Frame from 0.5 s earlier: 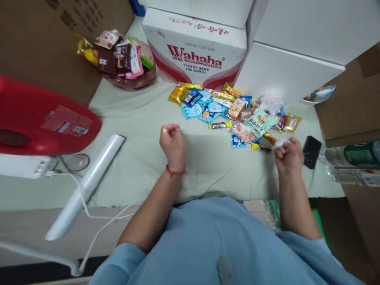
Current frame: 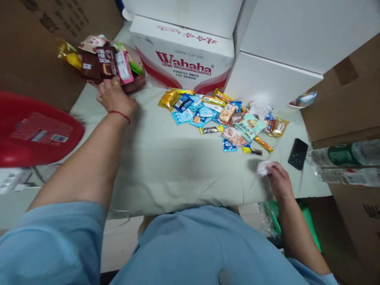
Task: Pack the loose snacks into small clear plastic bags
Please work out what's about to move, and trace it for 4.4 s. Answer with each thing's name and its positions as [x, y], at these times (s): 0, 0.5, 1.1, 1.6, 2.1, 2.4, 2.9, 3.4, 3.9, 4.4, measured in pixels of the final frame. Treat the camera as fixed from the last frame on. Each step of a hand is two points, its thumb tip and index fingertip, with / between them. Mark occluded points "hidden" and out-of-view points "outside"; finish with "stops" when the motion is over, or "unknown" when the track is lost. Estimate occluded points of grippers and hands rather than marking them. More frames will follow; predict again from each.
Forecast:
clear plastic wrap: [264, 168] [237, 149] [240, 147] [222, 161] [169, 188] [162, 194] [161, 190] [163, 183] [174, 174] [172, 182]
pink plastic bowl: [119, 75] [135, 107] [160, 115] [156, 115] [156, 115] [150, 127] [190, 113] [273, 103] [256, 169] [256, 169]
pink wrapped pastry: [123, 67] [154, 98] [172, 116] [170, 116] [170, 116] [163, 127] [179, 123] [191, 120] stops
bunch of assorted snack packets: [98, 62] [123, 101] [148, 107] [147, 108] [147, 108] [145, 115] [162, 116] [176, 117] stops
mint green snack packet: [249, 127] [240, 130] [232, 132] stops
left hand: [134, 97]/[118, 83] [165, 119]/[163, 116] [170, 137]/[167, 128] [216, 178]/[211, 167] [166, 188]/[171, 184] [160, 193]/[165, 191] [159, 189]/[165, 185] [165, 179]/[160, 175] [173, 173]/[174, 171] [171, 183]/[172, 180]
right hand: [267, 166]/[269, 167] [240, 147]/[239, 144] [245, 142]/[245, 142] [223, 160]/[224, 161] [191, 129]/[185, 125] [174, 144]/[176, 143] [211, 115]/[219, 125] [280, 146]/[283, 144] [271, 198]/[266, 192] unknown

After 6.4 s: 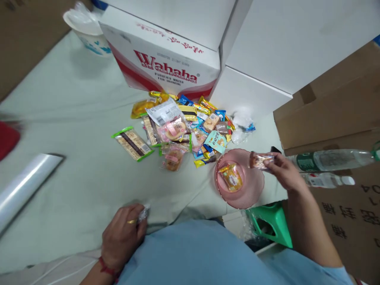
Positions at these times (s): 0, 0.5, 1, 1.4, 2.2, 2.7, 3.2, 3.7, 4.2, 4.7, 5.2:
clear plastic wrap: [144, 212] [145, 213] [145, 212] [145, 213] [144, 214] [137, 204] [168, 189] [178, 187] [181, 184] [183, 185] [185, 192]
pink plastic bowl: [239, 178] [239, 178] [239, 178] [239, 178] [241, 177] [265, 154] [263, 139] stops
brown and white snack packet: [261, 161] [267, 140] stops
small blue snack packet: [250, 127] [250, 127] [253, 131] [259, 157] [258, 128] stops
left hand: [144, 210]/[146, 208] [144, 210]/[148, 207] [142, 211]/[146, 208] [143, 211]/[147, 208] [144, 211]/[147, 209] [142, 200]/[135, 195] [169, 194]/[164, 178] [178, 195]/[174, 194] [162, 192]/[157, 193] [173, 189]/[166, 191] [157, 181]/[151, 182]

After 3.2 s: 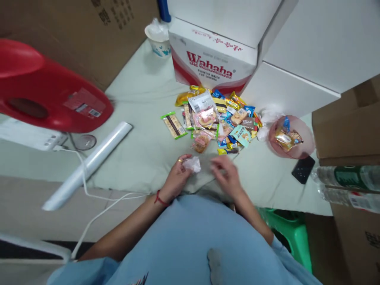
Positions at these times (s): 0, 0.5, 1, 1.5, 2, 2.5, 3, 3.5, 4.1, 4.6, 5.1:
clear plastic wrap: [192, 165] [201, 165] [204, 162] [206, 163] [206, 169] [205, 166] [210, 164] [208, 164] [208, 173] [207, 172] [211, 168]
left hand: [193, 169]/[191, 156] [200, 171]/[196, 171] [189, 163]/[185, 165] [198, 163]/[191, 165] [187, 154]/[182, 155] [213, 163]/[208, 166] [198, 167]/[197, 169] [192, 165]/[186, 165] [186, 157]/[183, 158] [188, 153]/[188, 153] [178, 149]/[180, 155]
right hand: [216, 166]/[213, 161] [201, 169]/[200, 169] [217, 164]/[219, 164] [210, 167]/[212, 164] [219, 162]/[220, 166] [211, 170]/[209, 167] [220, 163]/[219, 165] [232, 161]/[230, 163] [247, 160]/[244, 160] [204, 184]/[202, 180] [213, 170]/[215, 172]

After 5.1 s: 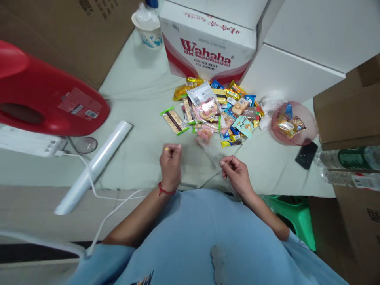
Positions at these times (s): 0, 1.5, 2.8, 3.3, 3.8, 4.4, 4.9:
clear plastic wrap: [217, 161] [214, 174] [233, 178] [232, 170] [227, 170] [212, 177] [212, 177]
pink wrapped pastry: [207, 108] [207, 108] [207, 108] [207, 108] [207, 108] [221, 111] [210, 167]
left hand: [183, 145]/[184, 151] [180, 145]/[179, 148] [197, 172]/[199, 162] [200, 170]/[201, 164] [198, 164]/[200, 151] [201, 166]/[201, 150] [198, 164]/[201, 150]
right hand: [219, 162]/[221, 165] [239, 156]/[240, 159] [238, 135]/[239, 137] [202, 184]/[195, 177] [209, 183]/[202, 183] [220, 113]/[222, 109] [209, 174]/[208, 165]

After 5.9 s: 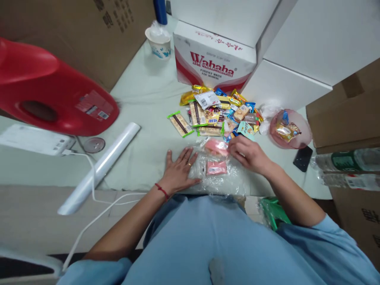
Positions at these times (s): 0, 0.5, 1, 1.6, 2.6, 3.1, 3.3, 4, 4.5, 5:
clear plastic wrap: [218, 173] [218, 173] [218, 173] [218, 173] [223, 164] [215, 157] [219, 151] [222, 154] [217, 157] [204, 156]
pink wrapped pastry: [216, 168] [216, 168] [216, 168] [216, 168] [216, 168] [216, 168] [216, 168] [218, 165] [221, 167] [211, 162]
pink wrapped pastry: [216, 147] [213, 165] [212, 166] [217, 165] [219, 163] [219, 163] [219, 163] [219, 163] [221, 165] [211, 161]
left hand: [199, 177]/[198, 153] [198, 182]/[198, 153] [197, 182]/[198, 153] [185, 180]/[197, 164] [193, 163]/[196, 160] [185, 162]/[184, 162] [189, 173]/[196, 171] [209, 173]/[215, 168] [211, 171]/[217, 165] [209, 172]/[214, 172]
right hand: [231, 152]/[228, 156] [218, 173]/[214, 161] [217, 173]/[213, 163] [224, 182]/[217, 168] [240, 160]/[237, 162] [217, 160]/[215, 161] [216, 160]/[215, 161] [217, 146]/[214, 148] [216, 147]/[214, 147] [212, 168]/[210, 167]

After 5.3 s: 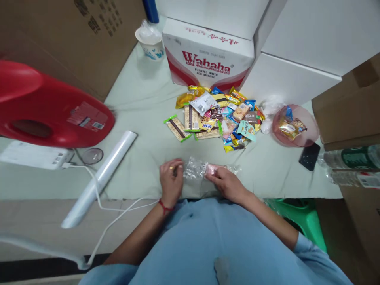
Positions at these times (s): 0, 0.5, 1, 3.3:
clear plastic wrap: [204, 169] [220, 169] [223, 172] hidden
pink wrapped pastry: [212, 169] [219, 169] [220, 170] hidden
pink wrapped pastry: [212, 169] [219, 168] [221, 169] hidden
left hand: [183, 167]/[187, 163] [212, 175]/[214, 173] [212, 180]/[222, 170] [196, 176]/[198, 173]
right hand: [211, 179]/[207, 178] [212, 182]/[208, 183] [239, 178]/[239, 177] unknown

